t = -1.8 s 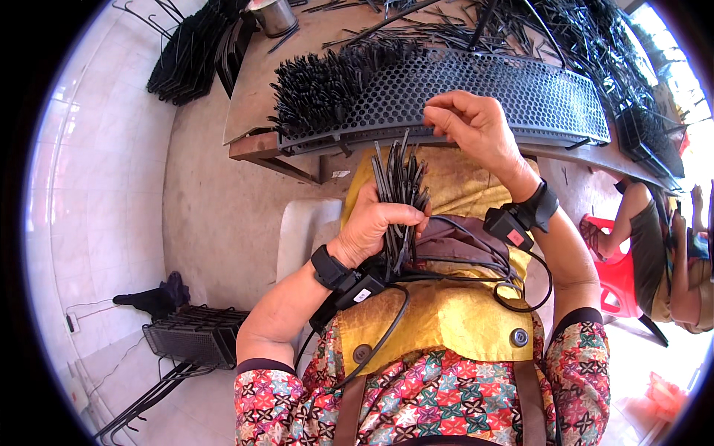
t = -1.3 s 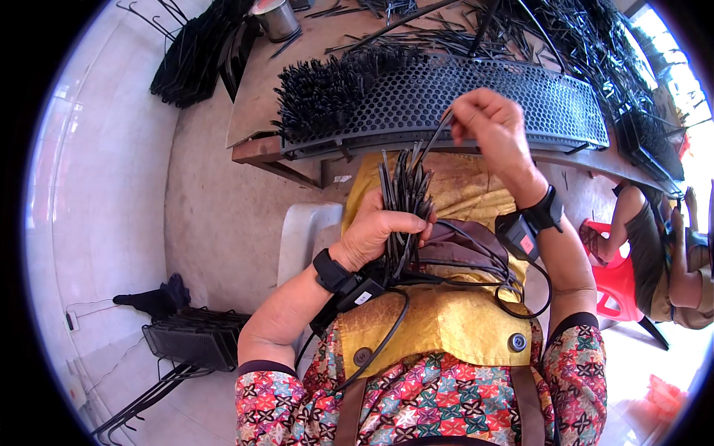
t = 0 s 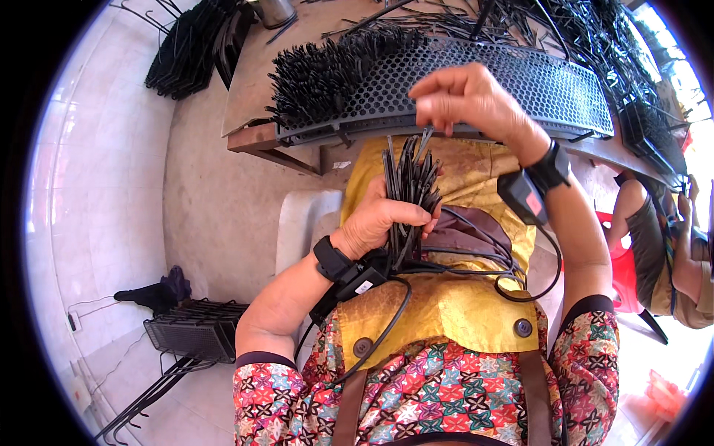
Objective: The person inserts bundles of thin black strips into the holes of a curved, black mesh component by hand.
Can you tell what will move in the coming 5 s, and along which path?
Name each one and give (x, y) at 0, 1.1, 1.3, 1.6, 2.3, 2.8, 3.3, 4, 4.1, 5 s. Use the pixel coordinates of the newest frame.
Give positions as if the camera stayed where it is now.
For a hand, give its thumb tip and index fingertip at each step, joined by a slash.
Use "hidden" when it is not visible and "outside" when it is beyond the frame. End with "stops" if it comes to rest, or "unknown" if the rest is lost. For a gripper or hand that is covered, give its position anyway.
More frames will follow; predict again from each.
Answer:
bundle of thin black strips: (408, 201) (406, 197) (405, 194) (404, 195) (406, 197) (405, 196) (406, 196) (412, 207) (410, 213) (378, 148)
thin black strip: hidden (464, 83) (476, 78) (470, 65) (457, 38) (445, 38) (432, 36) hidden hidden hidden
left hand: (426, 217)/(437, 174) (425, 209)/(426, 188) (425, 207)/(427, 190) (423, 208)/(428, 178) (425, 207)/(427, 193) (425, 206)/(427, 196) (426, 206)/(430, 193) (430, 222)/(435, 207) (431, 227)/(436, 209) (407, 148)/(384, 103)
right hand: (417, 107)/(414, 103) (477, 79)/(472, 58) (466, 116)/(452, 88) (473, 112)/(471, 92) (479, 24)/(481, 18) (454, 26)/(452, 19) (428, 18)/(433, 18) (388, 130)/(387, 142) (385, 145)/(390, 161) (408, 182)/(394, 177)

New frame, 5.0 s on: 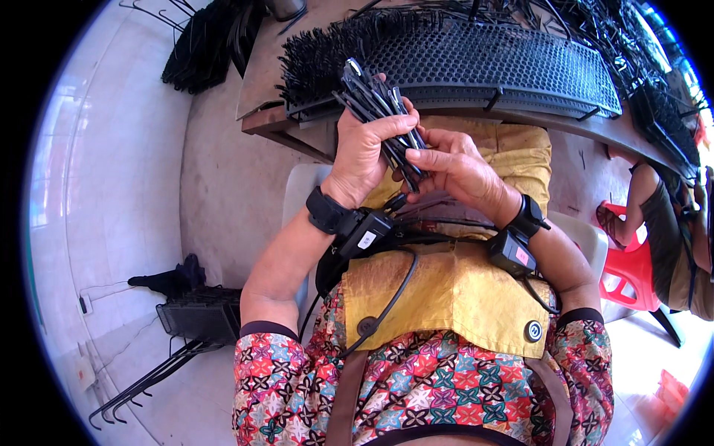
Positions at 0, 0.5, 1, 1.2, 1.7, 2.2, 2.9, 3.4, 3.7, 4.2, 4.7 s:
bundle of thin black strips: (383, 120) (393, 120) (392, 130) (406, 143) (408, 145) (398, 135) (407, 122) (406, 126) (410, 132) (411, 133) (417, 138)
thin black strip: hidden hidden hidden hidden (434, 135) (435, 134) (438, 111) (456, 30) (434, 15) hidden hidden
thin black strip: hidden hidden hidden hidden hidden hidden hidden hidden (408, 85) (410, 84) (453, 19)
left hand: (410, 119)/(389, 80) (422, 119)/(401, 86) (425, 128)/(392, 93) (438, 144)/(407, 105) (436, 153)/(427, 136) (425, 149)/(419, 133) (430, 137)/(429, 114) (433, 139)/(430, 131) (432, 145)/(430, 132) (432, 150)/(433, 131) (436, 155)/(437, 138)
right hand: (411, 150)/(399, 150) (415, 157)/(407, 157) (441, 140)/(402, 157) (441, 147)/(411, 148) (432, 154)/(407, 161) (435, 130)/(437, 128) (450, 110)/(458, 94) (475, 17)/(477, 6) (436, 12)/(440, 1) (416, 46)/(420, 47) (476, 1)/(477, 2)

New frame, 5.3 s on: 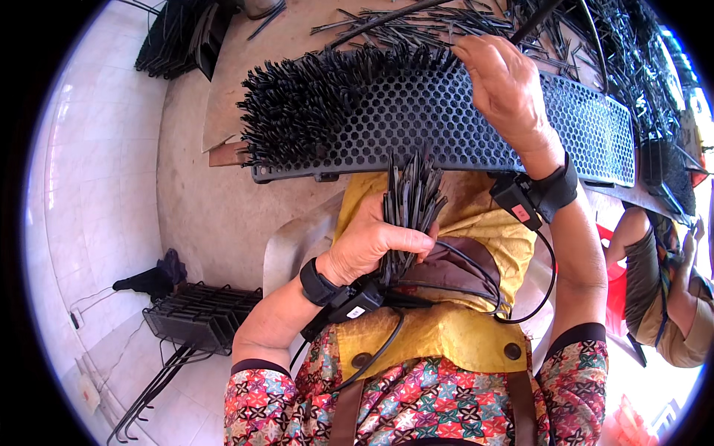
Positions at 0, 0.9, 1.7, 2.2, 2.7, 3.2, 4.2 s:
bundle of thin black strips: (408, 216) (408, 222) (402, 213) stops
thin black strip: hidden hidden hidden (430, 193) (450, 195) (478, 55) hidden
left hand: (429, 243)/(432, 223) (429, 252)/(434, 213) (422, 241)/(425, 211) (433, 229)/(435, 208) (434, 223)/(435, 197) (429, 224)/(424, 200) (435, 225)/(431, 197)
right hand: (472, 63)/(463, 49) (512, 50)/(511, 54) (416, 80)/(427, 65) (431, 195)/(434, 174) (460, 174)/(462, 158) (487, 50)/(500, 34) (443, 172)/(442, 148)

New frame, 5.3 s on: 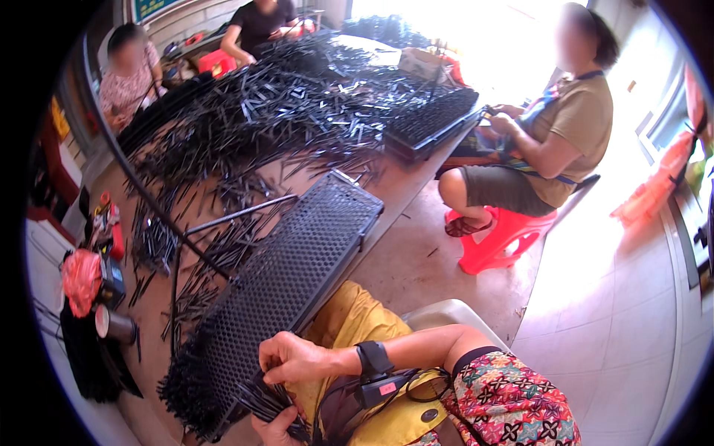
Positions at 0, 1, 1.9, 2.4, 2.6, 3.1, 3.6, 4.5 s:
thin black strip: hidden (258, 288) (230, 287) (222, 296) (219, 293) (223, 295) (220, 298) (225, 294)
left hand: (297, 411)/(276, 388) (286, 407)/(282, 392) (294, 407)/(290, 395) stops
right hand: (266, 380)/(269, 373) (267, 265)/(265, 261) (240, 267)/(234, 262) (227, 277)/(223, 275) (221, 276)/(218, 272) (227, 277)/(223, 274) (219, 285)/(217, 280) (240, 299)/(221, 281)

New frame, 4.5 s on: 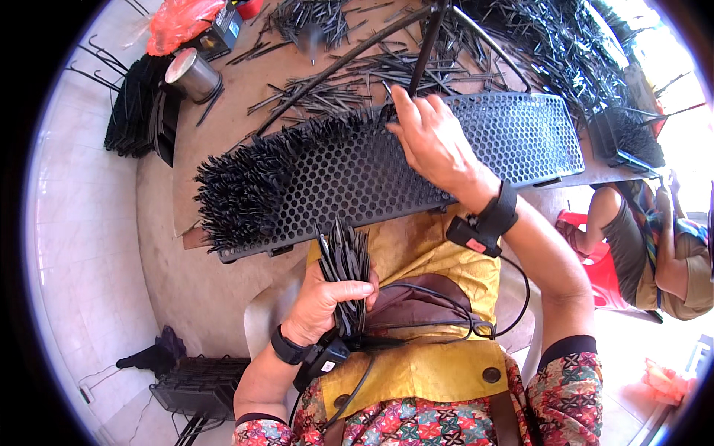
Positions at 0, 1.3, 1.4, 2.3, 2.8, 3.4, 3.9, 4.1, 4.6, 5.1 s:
bundle of thin black strips: (347, 279) (390, 332) (391, 331) (371, 308) (372, 310) (372, 310) (442, 303) (465, 310) (451, 298) (466, 301)
left hand: (371, 288)/(371, 269) (405, 351)/(412, 333) (405, 350)/(412, 332) (392, 319)/(392, 301) (393, 321)/(393, 297) (394, 322)/(395, 301) (467, 324)/(473, 291) (487, 327)/(493, 297) (472, 316)/(476, 289) (489, 318)/(492, 289)
right hand: (402, 128)/(398, 93) (391, 314)/(382, 303) (392, 313)/(382, 302) (411, 277)/(407, 253) (545, 262)/(557, 237) (592, 239)/(628, 193) (573, 317)/(617, 229) (583, 307)/(634, 221) (560, 313)/(566, 267) (565, 318)/(565, 281)

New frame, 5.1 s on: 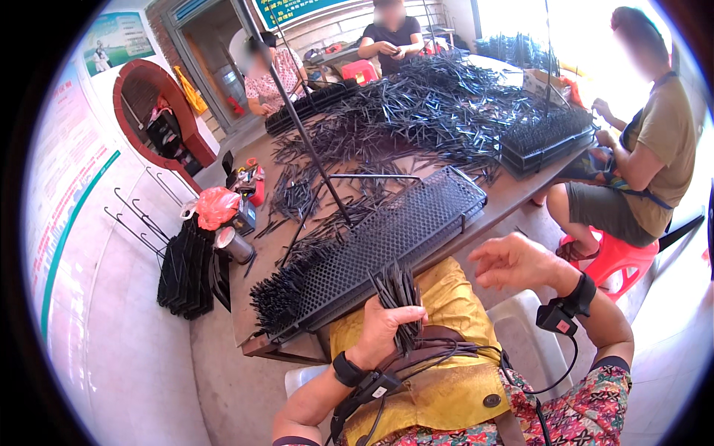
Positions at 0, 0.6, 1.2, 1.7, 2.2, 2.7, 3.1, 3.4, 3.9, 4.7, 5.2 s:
bundle of thin black strips: (399, 306) (435, 309) (366, 345) (369, 352) (365, 351) (363, 354) (363, 350) (349, 335) (352, 329) (362, 340) (356, 344)
left hand: (423, 311)/(417, 294) (453, 318)/(451, 310) (384, 349)/(380, 336) (385, 355)/(382, 344) (383, 356)/(377, 343) (380, 357)/(375, 346) (379, 350)/(375, 340) (367, 327)/(365, 319) (371, 328)/(366, 321) (381, 347)/(377, 337) (375, 346)/(370, 337)
right hand: (480, 282)/(471, 263) (511, 290)/(509, 283) (532, 245)/(530, 221) (541, 234)/(540, 212) (560, 208)/(560, 183) (508, 285)/(506, 270) (503, 280)/(501, 267) (551, 192)/(548, 185) (390, 304)/(386, 294) (374, 321)/(374, 315) (388, 290)/(387, 279)

